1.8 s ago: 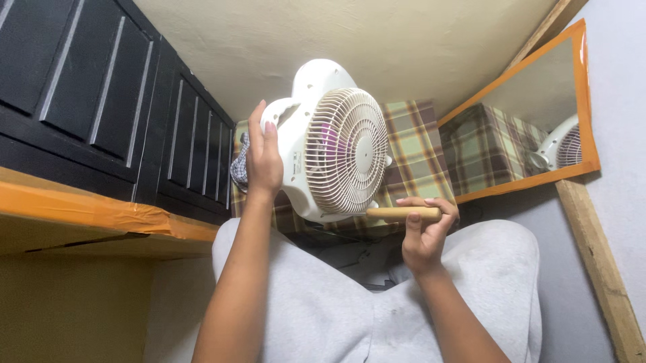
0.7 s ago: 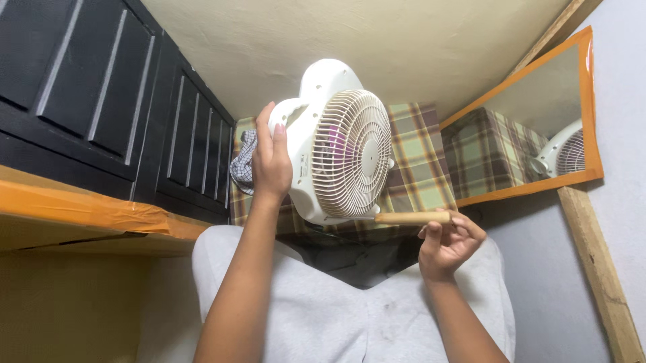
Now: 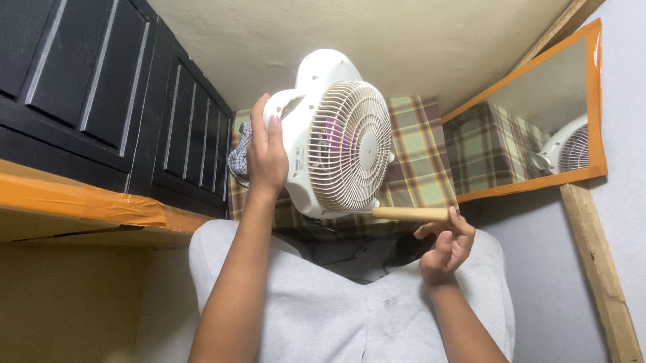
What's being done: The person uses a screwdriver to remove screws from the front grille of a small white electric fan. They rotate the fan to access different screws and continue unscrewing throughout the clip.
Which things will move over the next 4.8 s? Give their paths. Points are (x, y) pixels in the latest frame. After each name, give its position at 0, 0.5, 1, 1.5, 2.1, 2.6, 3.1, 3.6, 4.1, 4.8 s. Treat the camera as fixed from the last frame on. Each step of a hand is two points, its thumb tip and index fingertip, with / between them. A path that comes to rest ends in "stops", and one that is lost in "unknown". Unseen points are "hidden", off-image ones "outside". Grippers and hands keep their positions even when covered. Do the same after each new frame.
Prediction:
wooden-handled screwdriver: (392, 213) (393, 217) (386, 230) (394, 224) (396, 224) (393, 228) (396, 227) (392, 230) (394, 222) (398, 226)
left hand: (271, 118)/(267, 96) (274, 118)/(267, 95) (282, 120)/(267, 96) (302, 130)/(270, 95) (310, 134)/(278, 95) stops
right hand: (445, 232)/(448, 214) (438, 228)/(446, 215) (424, 250)/(446, 236) (439, 229)/(448, 225) (446, 234)/(449, 223) (449, 248)/(441, 228) (448, 243)/(449, 227) (438, 255)/(444, 227) (448, 231)/(441, 215) (443, 237)/(444, 226)

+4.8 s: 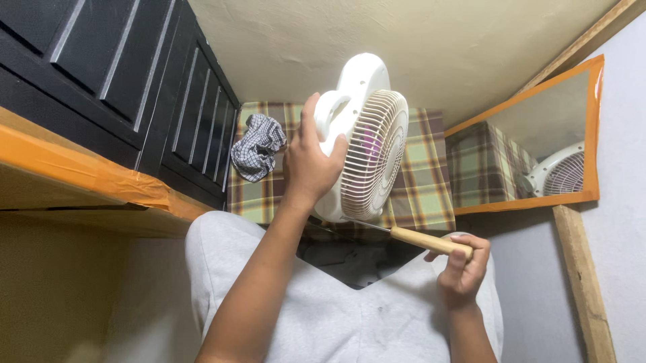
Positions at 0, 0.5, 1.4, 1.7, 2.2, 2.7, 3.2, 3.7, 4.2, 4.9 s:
small white electric fan: (357, 141) (360, 142) (370, 144) (361, 140) (349, 138) (332, 132) (336, 133) (329, 131) stops
wooden-handled screwdriver: (410, 236) (409, 243) (459, 250) (453, 261) (434, 241) (418, 237) (414, 234) (407, 225) (388, 234) (392, 228)
left hand: (341, 137)/(313, 94) (344, 137)/(318, 92) (365, 147)/(328, 90) (341, 137)/(299, 94) (332, 180)/(316, 153) (311, 168)/(296, 142) (315, 169)/(285, 137) (304, 163)/(263, 124) stops
right hand: (456, 251)/(455, 240) (447, 264)/(450, 256) (502, 263)/(509, 263) (486, 262)/(489, 259) (463, 253)/(464, 245) (442, 249)/(445, 241) (434, 244)/(438, 236) (428, 237)/(431, 227) (396, 246)/(408, 241) (402, 242)/(408, 233)

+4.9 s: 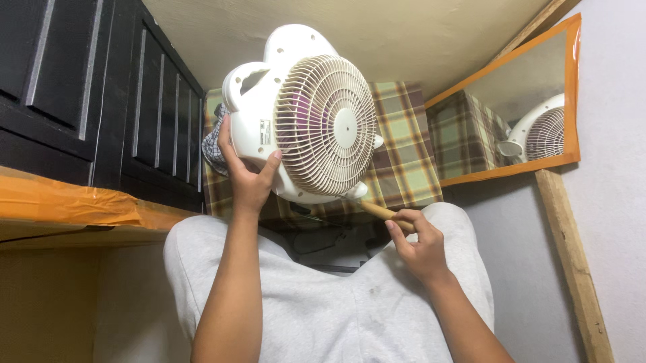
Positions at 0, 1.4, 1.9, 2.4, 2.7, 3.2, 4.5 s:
small white electric fan: (303, 117) (330, 120) (376, 137) (382, 139) (356, 118) (397, 121) (338, 83)
wooden-handled screwdriver: (378, 211) (456, 186) (454, 164) (431, 169) (424, 154) (416, 162) (397, 151)
left hand: (279, 155)/(227, 118) (312, 151)/(273, 118) (353, 158)/(370, 84) (372, 138)/(356, 105) (352, 98)/(325, 85) (391, 129)/(416, 67) (358, 47)/(345, 21)
right hand: (389, 224)/(395, 214) (504, 208)/(495, 200) (458, 199)/(450, 186) (430, 200)/(428, 192) (422, 181)/(425, 174) (414, 178)/(417, 172) (395, 173)/(405, 160)

